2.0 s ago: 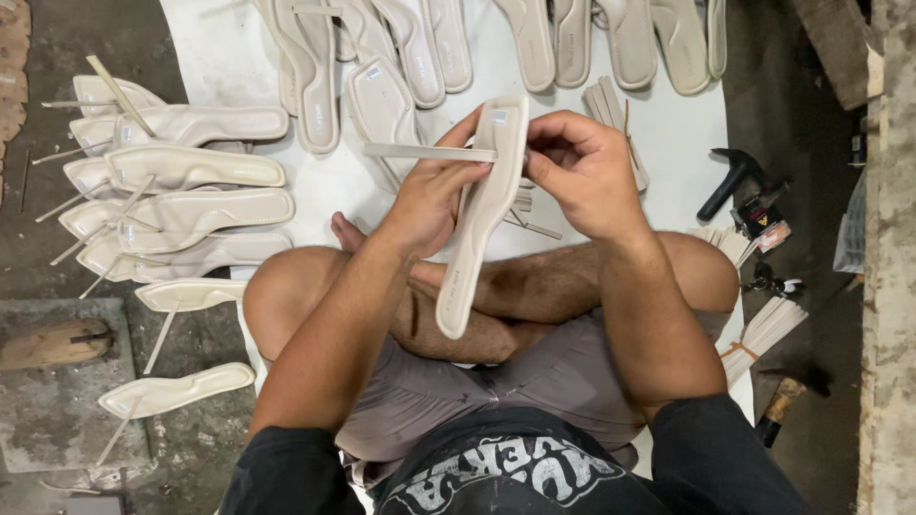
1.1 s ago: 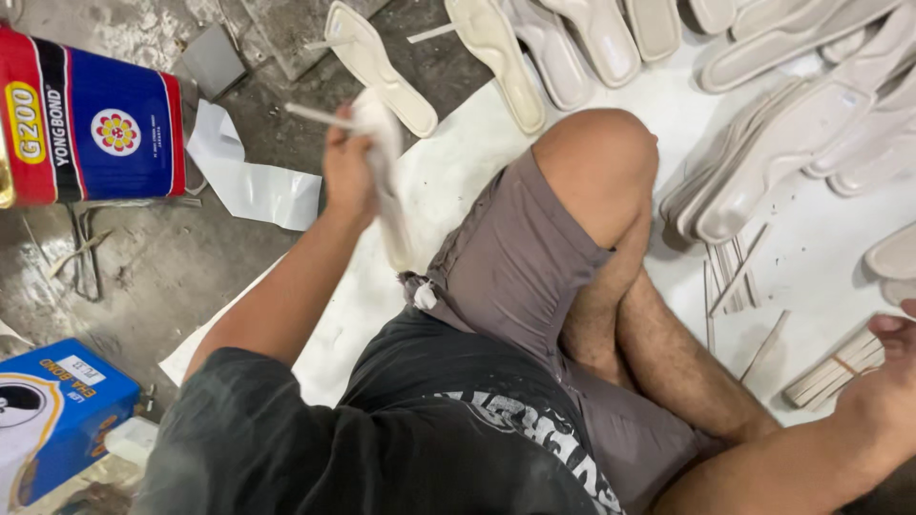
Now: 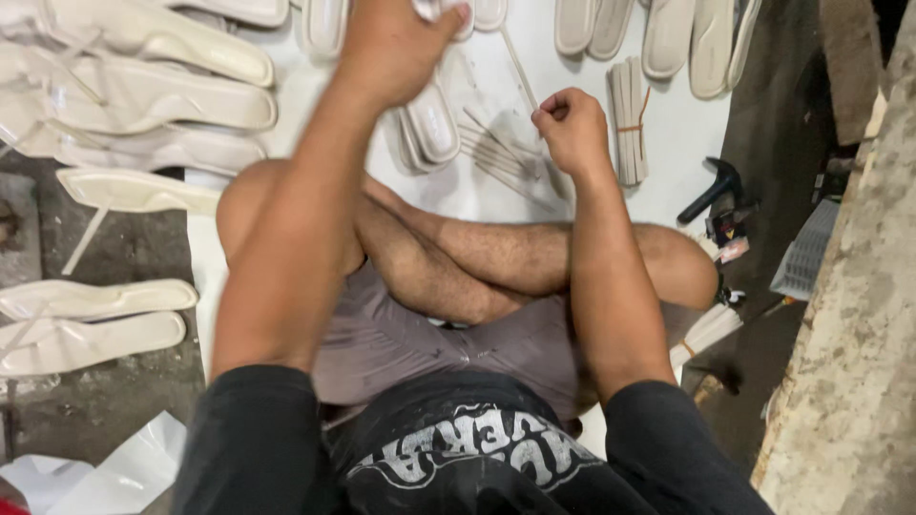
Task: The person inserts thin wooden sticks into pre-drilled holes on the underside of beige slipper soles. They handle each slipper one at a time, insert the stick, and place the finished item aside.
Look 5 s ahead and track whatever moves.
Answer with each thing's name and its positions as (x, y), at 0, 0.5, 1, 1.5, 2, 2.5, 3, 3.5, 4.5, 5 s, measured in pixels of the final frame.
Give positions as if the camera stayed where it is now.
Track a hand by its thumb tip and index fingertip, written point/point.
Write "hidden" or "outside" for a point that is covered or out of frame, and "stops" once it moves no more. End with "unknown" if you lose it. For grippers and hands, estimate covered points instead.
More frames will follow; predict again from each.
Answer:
beige slipper sole: (426, 100) (426, 100) (426, 100) (426, 100) (426, 100) (426, 100) (426, 100) (441, 65) (495, 80) (538, 121)
thin beige stick: (521, 74) (558, 131) (552, 117) (568, 131) (567, 103) (559, 101) (551, 100) (567, 92) (578, 88) (585, 88)
right hand: (538, 115)/(543, 112) (556, 100)/(558, 90) (558, 116)/(557, 98) (565, 113)/(564, 97) (551, 104)/(557, 88) (546, 105)/(554, 90) (540, 97)/(549, 91) (555, 86)/(558, 88) (567, 79)/(569, 80) (575, 84)/(582, 85)

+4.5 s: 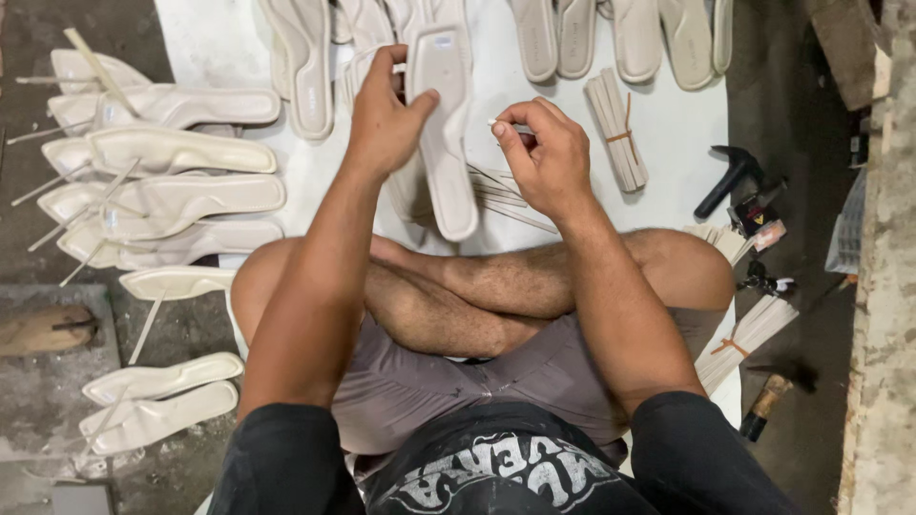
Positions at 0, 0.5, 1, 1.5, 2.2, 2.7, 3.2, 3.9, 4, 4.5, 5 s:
beige slipper sole: (444, 129) (478, 166) (486, 150) (499, 150) (489, 156) (491, 124) (320, 167) (174, 438) (165, 432) (165, 454) (165, 454)
thin beige stick: (512, 127) (514, 129) (515, 125) (513, 119) (495, 129) (507, 117) (273, 114) (84, 443) (89, 447) (160, 500) (160, 500)
thin beige stick: hidden hidden hidden hidden hidden hidden hidden hidden hidden (497, 91) (500, 119)
left hand: (431, 95)/(408, 51) (484, 146)/(469, 94) (502, 164)/(490, 101) (501, 154)/(501, 113) (469, 122)/(494, 109) (490, 140)/(497, 86) (314, 128)/(258, 78) (164, 450)/(142, 470) (165, 436)/(140, 452) (216, 228)/(165, 211) (404, 122)/(356, 86)
right hand: (498, 122)/(503, 121) (505, 126)/(512, 126) (511, 127)/(508, 109) (515, 123)/(537, 112) (505, 137)/(510, 131) (517, 120)/(521, 119) (590, 75)/(552, 95) (505, 200)/(516, 183) (502, 196)/(513, 183) (492, 133)/(492, 126) (494, 146)/(492, 142)

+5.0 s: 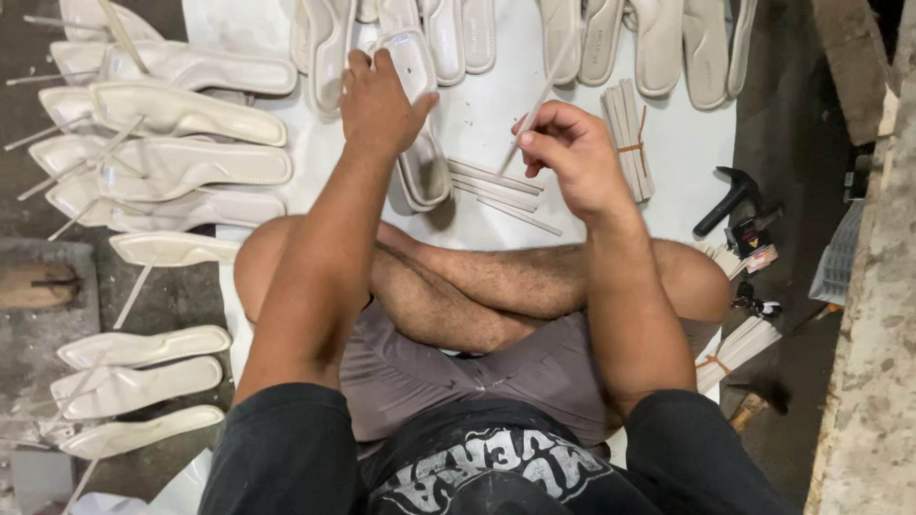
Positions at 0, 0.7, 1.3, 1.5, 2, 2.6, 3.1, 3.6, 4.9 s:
beige slipper sole: (418, 112) (418, 112) (418, 112) (418, 112) (418, 112) (451, 100) (495, 156) (507, 143) (473, 94)
thin beige stick: (538, 103) (597, 124) (600, 128) (586, 129) (594, 131) (617, 119) (629, 119) (611, 118) (527, 116)
left hand: (431, 102)/(385, 60) (509, 125)/(505, 113) (510, 119)/(505, 114) (509, 120)/(505, 113) (516, 121)/(507, 101) (463, 89)/(440, 45) (512, 137)/(510, 86) (512, 153)/(523, 75) (455, 106)/(424, 40)
right hand: (529, 131)/(527, 127) (517, 129)/(529, 114) (519, 125)/(525, 119) (519, 126)/(521, 119) (534, 123)/(536, 123) (535, 118)/(539, 114) (526, 121)/(534, 114) (531, 113)/(539, 100) (561, 97)/(540, 108)

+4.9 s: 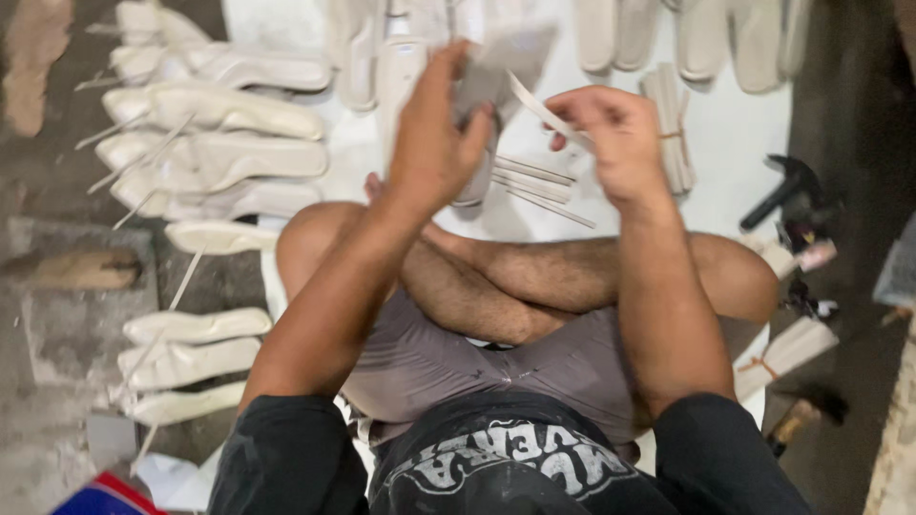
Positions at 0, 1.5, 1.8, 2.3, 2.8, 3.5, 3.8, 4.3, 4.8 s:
beige slipper sole: (494, 93) (165, 401) (165, 401) (165, 401) (165, 401) hidden hidden hidden hidden
beige slipper sole: (401, 93) (390, 110) (414, 101) (499, 76) (531, 104) (535, 71) (545, 71) (527, 75) (542, 85)
thin beige stick: (544, 112) hidden (105, 384) hidden hidden hidden hidden hidden hidden
thin beige stick: hidden (507, 67) (525, 91) (545, 132) (548, 90) (547, 81) (541, 88) (534, 91) hidden
left hand: (476, 106)/(446, 40) (419, 48)/(383, 11) (418, 91)/(377, 25) (476, 47)/(489, 38) (523, 85)/(518, 85) (524, 84)/(526, 72) (525, 95)/(527, 83) (503, 104)/(503, 95) (531, 89)/(527, 81)
right hand: (584, 95)/(563, 107) (520, 103)/(512, 102) (532, 101)/(523, 98) (539, 100)/(537, 84) (533, 89)/(536, 69) (535, 85)/(537, 71) (537, 92)/(525, 91) (534, 95)/(528, 93) (529, 89)/(529, 83)

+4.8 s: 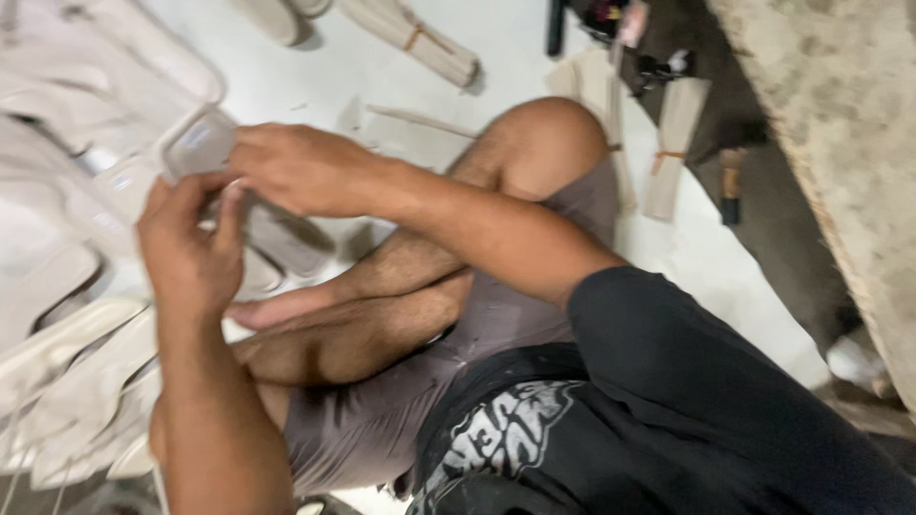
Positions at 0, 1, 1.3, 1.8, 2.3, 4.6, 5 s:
beige slipper sole: (236, 186) (219, 204) (276, 228) (285, 243) (161, 252) outside outside
beige slipper sole: (170, 214) (170, 214) (170, 214) (170, 214) (170, 214) hidden (196, 160)
thin beige stick: hidden hidden hidden (377, 160) (206, 188) outside hidden
thin beige stick: hidden hidden hidden hidden hidden (322, 157) (252, 142)
left hand: (239, 187)/(230, 182) (258, 215)/(206, 165) (273, 234)/(223, 182) (226, 215)/(205, 198) (207, 176)/(220, 155) unknown
right hand: (243, 184)/(243, 174) (257, 169)/(225, 144) (238, 189)/(231, 179) (240, 213)/(245, 189) (255, 166)/(255, 151) (340, 155)/(343, 149) (258, 134)/(250, 132)

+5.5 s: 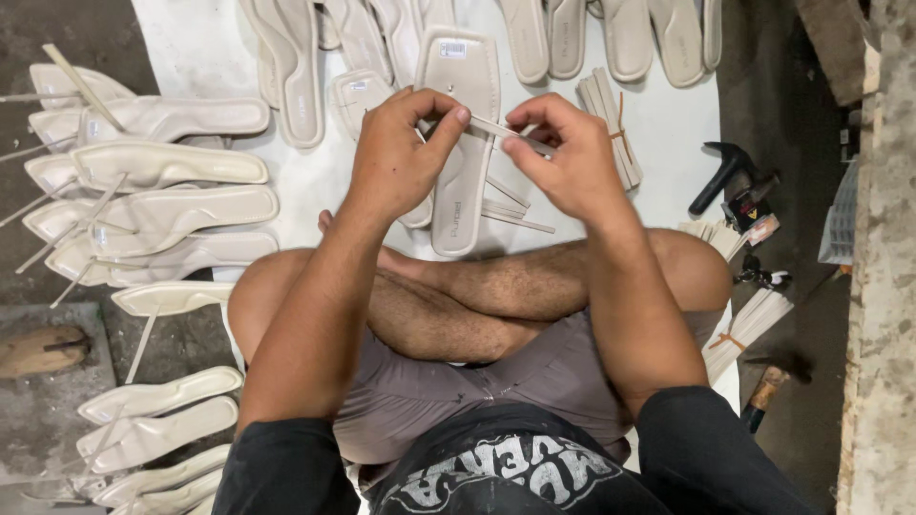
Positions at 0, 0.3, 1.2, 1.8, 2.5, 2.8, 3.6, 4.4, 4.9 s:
beige slipper sole: (459, 140) (473, 152) (482, 136) (494, 155) (501, 147) (508, 133) (491, 158) (231, 400) (145, 401)
thin beige stick: (507, 133) (503, 137) (521, 140) (521, 130) (543, 121) (546, 113) (521, 127) hidden hidden
left hand: (468, 113)/(462, 115) (478, 123)/(472, 125) (489, 136)/(485, 126) (500, 155)/(503, 84) (502, 152)/(512, 80) (514, 136)/(522, 85) (471, 115)/(510, 91) (192, 399)/(182, 389) (192, 336)/(148, 344)
right hand: (503, 144)/(509, 122) (491, 138)/(493, 121) (501, 135)/(505, 129) (513, 119)/(522, 110) (522, 109)/(556, 97) (525, 110)/(552, 95) (512, 122)/(517, 119) (534, 154)/(541, 153) (525, 151)/(532, 149)

